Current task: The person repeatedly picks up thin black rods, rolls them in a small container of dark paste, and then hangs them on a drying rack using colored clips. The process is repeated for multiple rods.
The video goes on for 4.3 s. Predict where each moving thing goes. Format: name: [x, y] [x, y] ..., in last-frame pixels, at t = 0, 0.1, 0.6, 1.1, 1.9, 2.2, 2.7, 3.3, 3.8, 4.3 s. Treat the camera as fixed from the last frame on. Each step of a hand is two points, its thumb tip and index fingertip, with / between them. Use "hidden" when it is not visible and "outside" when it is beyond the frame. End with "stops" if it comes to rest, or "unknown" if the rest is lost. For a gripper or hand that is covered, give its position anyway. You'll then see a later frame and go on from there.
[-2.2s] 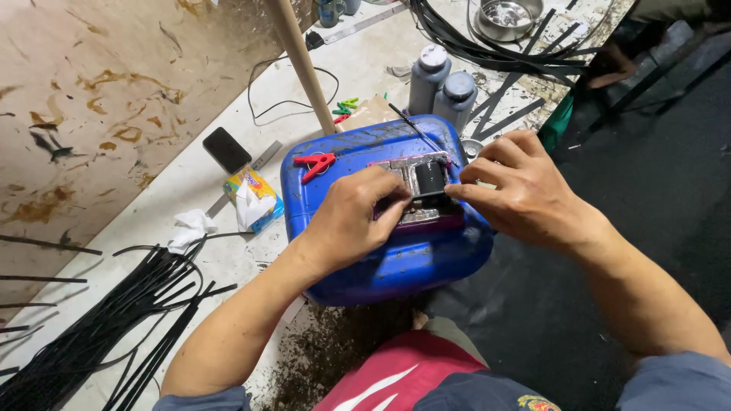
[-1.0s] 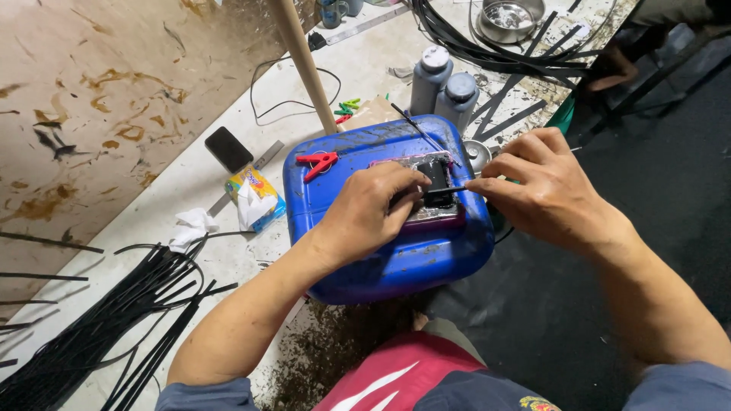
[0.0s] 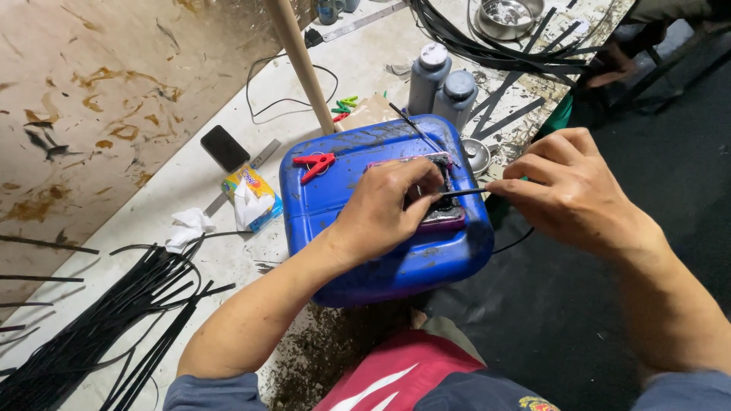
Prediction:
long thin black strip: [466, 192] [469, 192] [478, 189] [503, 203] [536, 346] outside outside outside outside outside
left hand: [433, 196]/[436, 191] [436, 195]/[441, 191] [446, 194]/[449, 181] [472, 202]/[463, 191] [515, 350]/[519, 358] outside outside outside unknown
right hand: [504, 182]/[488, 187] [510, 182]/[493, 185] [513, 185]/[502, 185] [530, 203]/[525, 199] [561, 354]/[562, 355] [573, 410]/[584, 398] outside outside outside outside

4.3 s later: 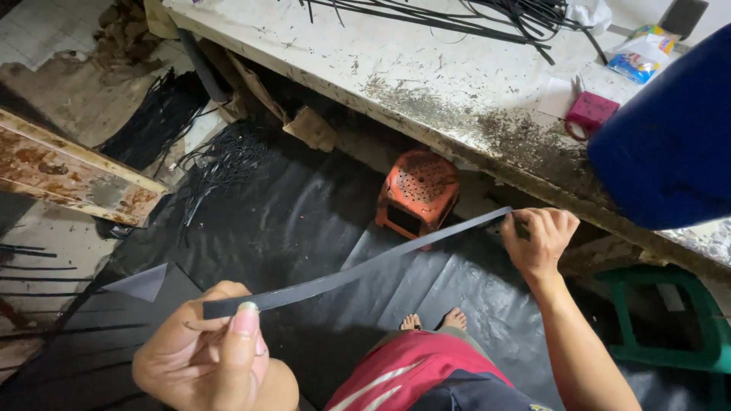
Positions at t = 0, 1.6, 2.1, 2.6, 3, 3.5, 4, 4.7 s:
long thin black strip: [383, 260] outside outside outside outside outside outside hidden
left hand: [253, 297]/[250, 312] [404, 83]/[397, 120] [408, 2]/[401, 35] outside outside unknown

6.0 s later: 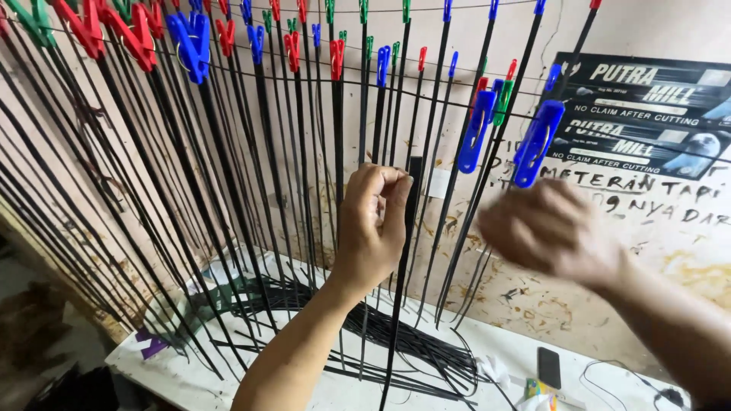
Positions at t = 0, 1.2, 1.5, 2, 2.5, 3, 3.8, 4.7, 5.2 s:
long thin black strip: [399, 297] [424, 258] [417, 250] [411, 239] [415, 244] [413, 247] [401, 250] [422, 232] [422, 232]
red clothespin: [479, 94] [458, 89] [447, 81] [443, 83] [441, 85] [440, 86] [430, 86] stops
green clothespin: [503, 103] [503, 103] [503, 103] [503, 103] [503, 103] [503, 103] [503, 103] [536, 123] [614, 138]
left hand: [403, 186]/[405, 186] [435, 143]/[435, 142] [434, 134]/[435, 136] [429, 125]/[436, 122] [431, 120]/[436, 121] [428, 117]/[430, 112] [420, 144]/[413, 123] [497, 163]/[491, 131] [513, 181]/[508, 156]
right hand: [482, 217]/[485, 218] [455, 70]/[453, 65] [449, 55]/[445, 61] [442, 56]/[441, 65] [441, 59]/[438, 66] [441, 60]/[437, 66] [427, 64]/[426, 66] [530, 111]/[524, 93] [624, 122]/[609, 104]

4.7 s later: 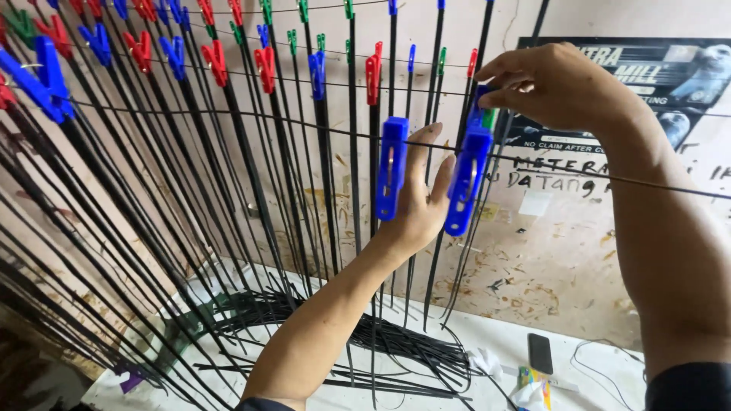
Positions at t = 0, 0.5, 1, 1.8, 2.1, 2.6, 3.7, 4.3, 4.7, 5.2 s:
long thin black strip: hidden hidden hidden [324, 372] [324, 372] [324, 372] [324, 372] [324, 372] [328, 357] [334, 360]
green clothespin: [489, 116] [575, 125] [589, 117] hidden hidden hidden hidden hidden hidden hidden
left hand: [452, 163]/[442, 129] [470, 182]/[462, 155] [457, 258]/[464, 236] [424, 360]/[431, 351] outside outside outside outside outside outside
right hand: [485, 102]/[477, 81] [584, 105]/[568, 86] [525, 241]/[524, 246] [455, 357]/[457, 363] outside outside outside/[415, 403] [412, 386]/[405, 371] [413, 381]/[410, 374] [425, 385]/[422, 381]

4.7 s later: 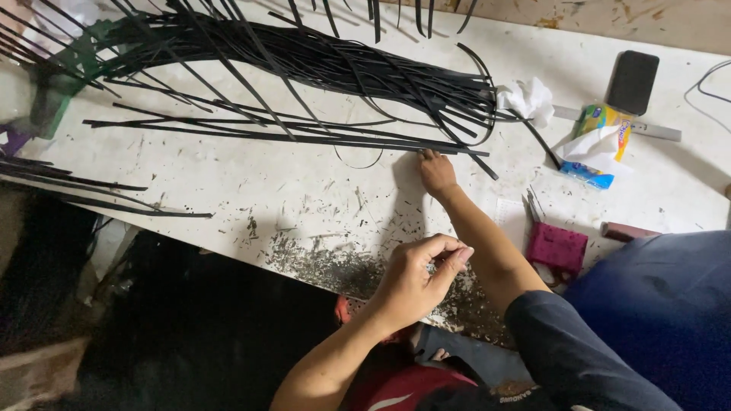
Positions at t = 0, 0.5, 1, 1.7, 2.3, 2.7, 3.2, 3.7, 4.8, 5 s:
long thin black strip: [280, 138] [288, 141] [356, 195] outside outside outside outside outside outside outside
left hand: [465, 252]/[468, 258] [479, 257]/[481, 263] [533, 269]/[535, 267] outside outside outside outside outside outside outside
right hand: [424, 168]/[420, 159] [440, 174]/[437, 168] [531, 241]/[536, 242] outside outside outside outside outside outside outside

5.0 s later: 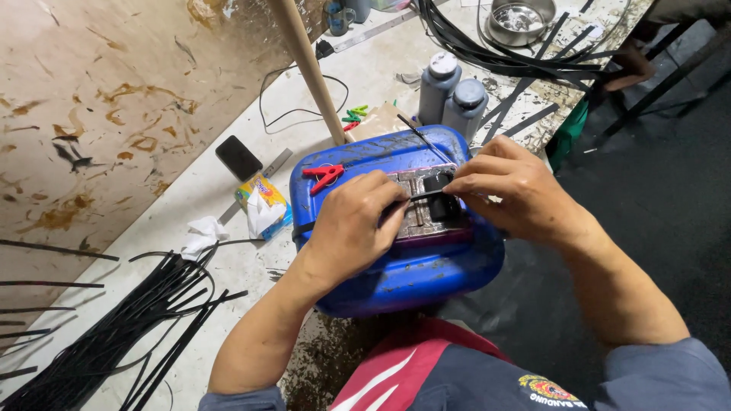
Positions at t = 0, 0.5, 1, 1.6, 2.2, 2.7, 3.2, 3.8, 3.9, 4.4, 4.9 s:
long thin black strip: [420, 198] [308, 228] [439, 192] [447, 214] [427, 209] [412, 198] [434, 195] [442, 195] [443, 195] [447, 196] [441, 198]
left hand: [403, 205]/[405, 202] [416, 203]/[418, 205] [417, 203]/[418, 200] [427, 225]/[426, 227] [408, 215]/[406, 212] [391, 207]/[392, 204] [414, 205]/[414, 199] [418, 205]/[421, 200] stops
right hand: [454, 188]/[450, 192] [451, 189]/[446, 194] [474, 188]/[470, 192] [500, 227]/[480, 216] [468, 195]/[463, 202] [443, 190]/[440, 192] [467, 188]/[465, 193] [481, 186]/[477, 190] [484, 187]/[474, 186] [490, 190]/[478, 190] [473, 193]/[467, 195]

